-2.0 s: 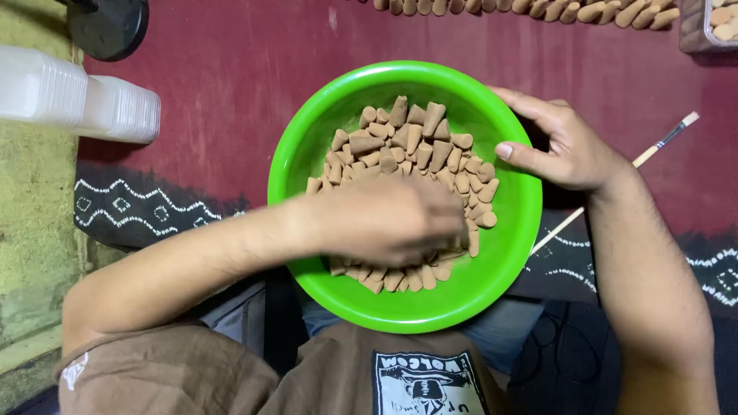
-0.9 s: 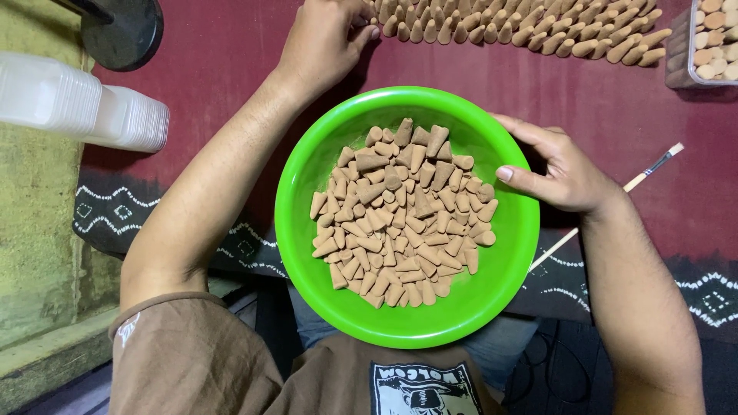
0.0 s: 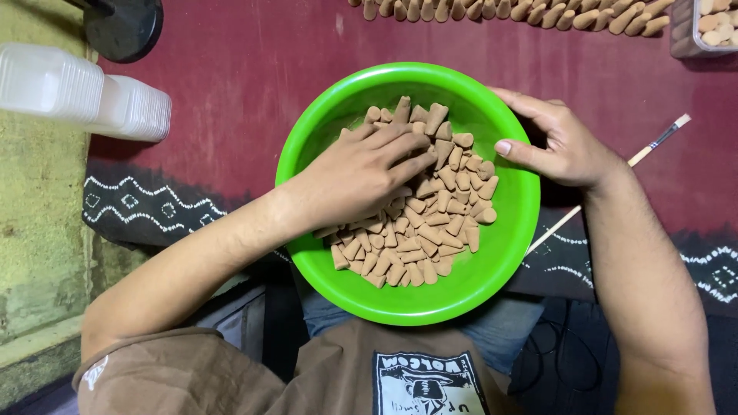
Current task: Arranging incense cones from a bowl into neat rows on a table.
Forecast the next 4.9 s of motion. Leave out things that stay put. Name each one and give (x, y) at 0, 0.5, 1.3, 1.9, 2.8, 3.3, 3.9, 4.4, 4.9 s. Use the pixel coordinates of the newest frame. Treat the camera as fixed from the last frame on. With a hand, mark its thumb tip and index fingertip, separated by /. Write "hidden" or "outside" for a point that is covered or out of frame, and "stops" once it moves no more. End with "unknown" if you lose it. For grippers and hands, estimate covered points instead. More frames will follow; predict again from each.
green plastic bowl: (408, 194) (408, 194) (409, 188) (388, 189) stops
tan incense cone: hidden hidden hidden (400, 211) (346, 101) outside hidden hidden hidden
left hand: (403, 187)/(435, 153) (395, 153)/(424, 109) (355, 98)/(351, 72) (331, 84)/(347, 86) (282, 22)/(290, 17) (279, 21)/(286, 15) (285, 24)/(292, 43) (296, 27)/(302, 25) (302, 29)/(307, 27)
right hand: (498, 146)/(478, 91) (497, 146)/(479, 91) (499, 146)/(489, 91) (429, 220)/(423, 218) (356, 107)/(361, 91) (338, 6)/(342, 5) (318, 83)/(323, 88) (338, 198)/(305, 183) (385, 144)/(381, 129)

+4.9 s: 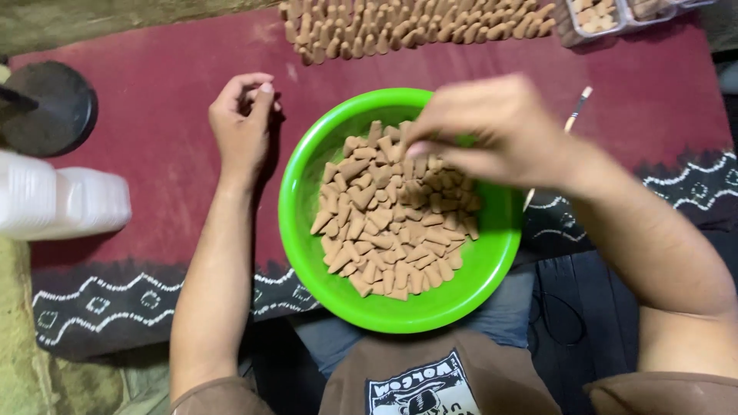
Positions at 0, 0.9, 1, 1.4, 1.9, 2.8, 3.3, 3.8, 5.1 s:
tan incense cone: (417, 163) (545, 39) (544, 40) (535, 45) (518, 54) hidden hidden hidden hidden
tan incense cone: hidden hidden hidden hidden hidden (526, 26) (531, 39) stops
left hand: (269, 85)/(273, 82) (274, 89)/(278, 85) (275, 89)/(278, 86) (275, 89)/(280, 91) (279, 95)/(286, 96) (285, 92)/(290, 91) (285, 93)/(290, 91) (286, 96)/(293, 96) (289, 102)/(278, 123)
right hand: (408, 163)/(401, 151) (565, 48)/(545, 40) (566, 48)/(547, 39) (514, 54)/(502, 47) (345, 227)/(309, 225) (540, 30)/(535, 15) (544, 41)/(538, 34) (446, 154)/(427, 148) (380, 266)/(357, 265)

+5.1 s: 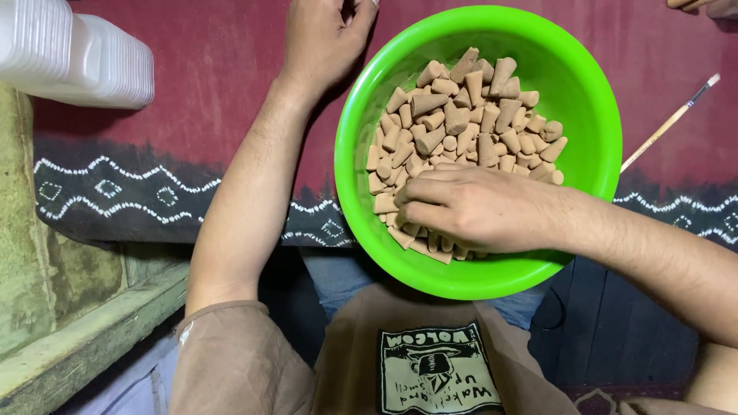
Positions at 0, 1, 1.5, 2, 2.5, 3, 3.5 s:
tan incense cone: hidden hidden hidden (621, 113) outside outside outside
left hand: outside/(350, 20) outside/(373, 2) outside outside outside outside outside
right hand: (430, 220)/(408, 214) (402, 212)/(391, 202) (410, 222)/(401, 221) (596, 133)/(577, 114) outside outside (709, 41)/outside

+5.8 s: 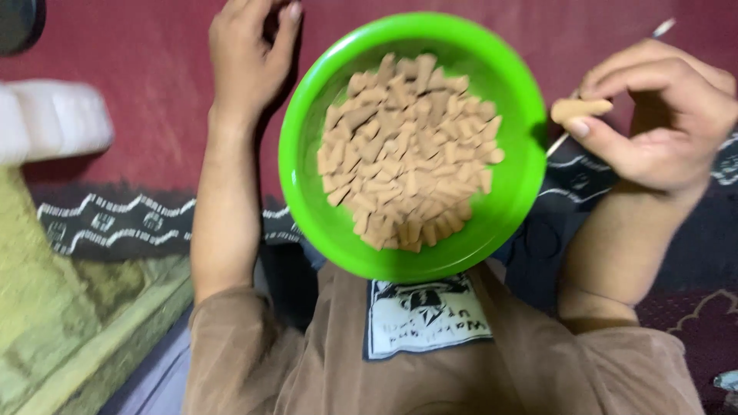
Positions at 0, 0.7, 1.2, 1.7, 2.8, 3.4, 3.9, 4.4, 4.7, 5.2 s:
tan incense cone: hidden hidden hidden (400, 96) outside outside outside outside outside hidden
tan incense cone: hidden hidden hidden hidden hidden hidden hidden hidden (374, 75) outside
left hand: (291, 4)/(289, 15) (297, 7)/(301, 2) (296, 7)/(299, 2) (295, 10)/(299, 2) (299, 6)/outside (291, 9)/(292, 0) (290, 8)/outside (291, 8)/outside (293, 6)/outside outside

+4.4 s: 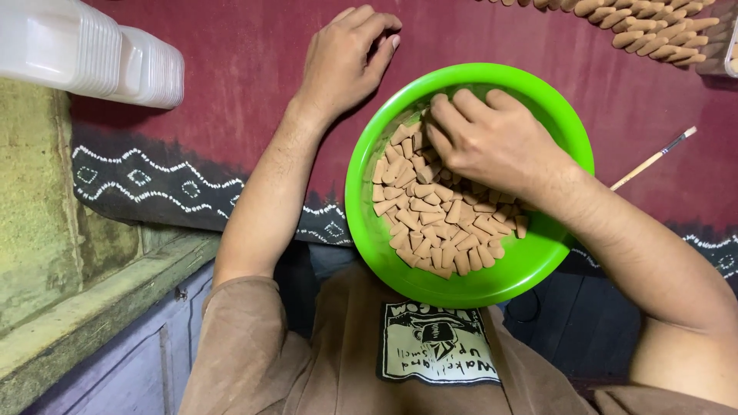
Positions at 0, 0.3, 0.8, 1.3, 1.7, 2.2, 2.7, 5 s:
tan incense cone: hidden (466, 110) (644, 29) (606, 27) (621, 31) (629, 30) (629, 30) hidden
left hand: (395, 36)/(397, 28) (398, 35)/(400, 29) (396, 25)/(402, 20) (391, 186)/(373, 180) (384, 193)/(381, 196) (428, 209)/(412, 190) (617, 38)/(608, 40) (459, 216)/(465, 223)
right hand: (447, 117)/(448, 126) (465, 126)/(468, 99) (649, 20)/(649, 5) (627, 34)/(605, 24) (631, 31)/(619, 30) (707, 50)/(703, 51) (708, 58)/(707, 56) unknown

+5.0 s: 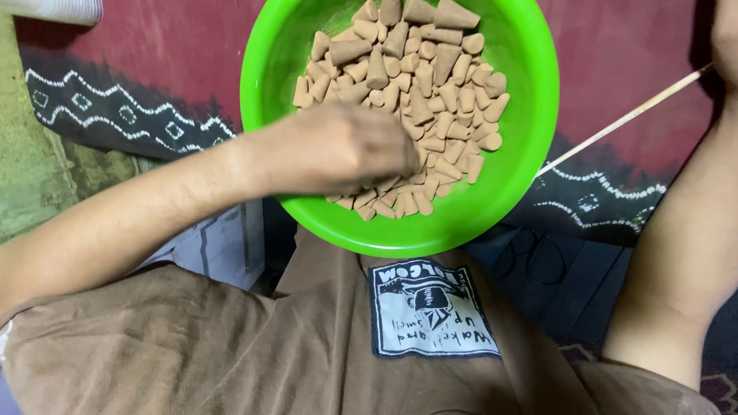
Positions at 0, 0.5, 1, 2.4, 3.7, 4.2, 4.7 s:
left hand: (391, 166)/(400, 174) (406, 177)/(402, 168) (404, 208)/(413, 193) outside outside unknown

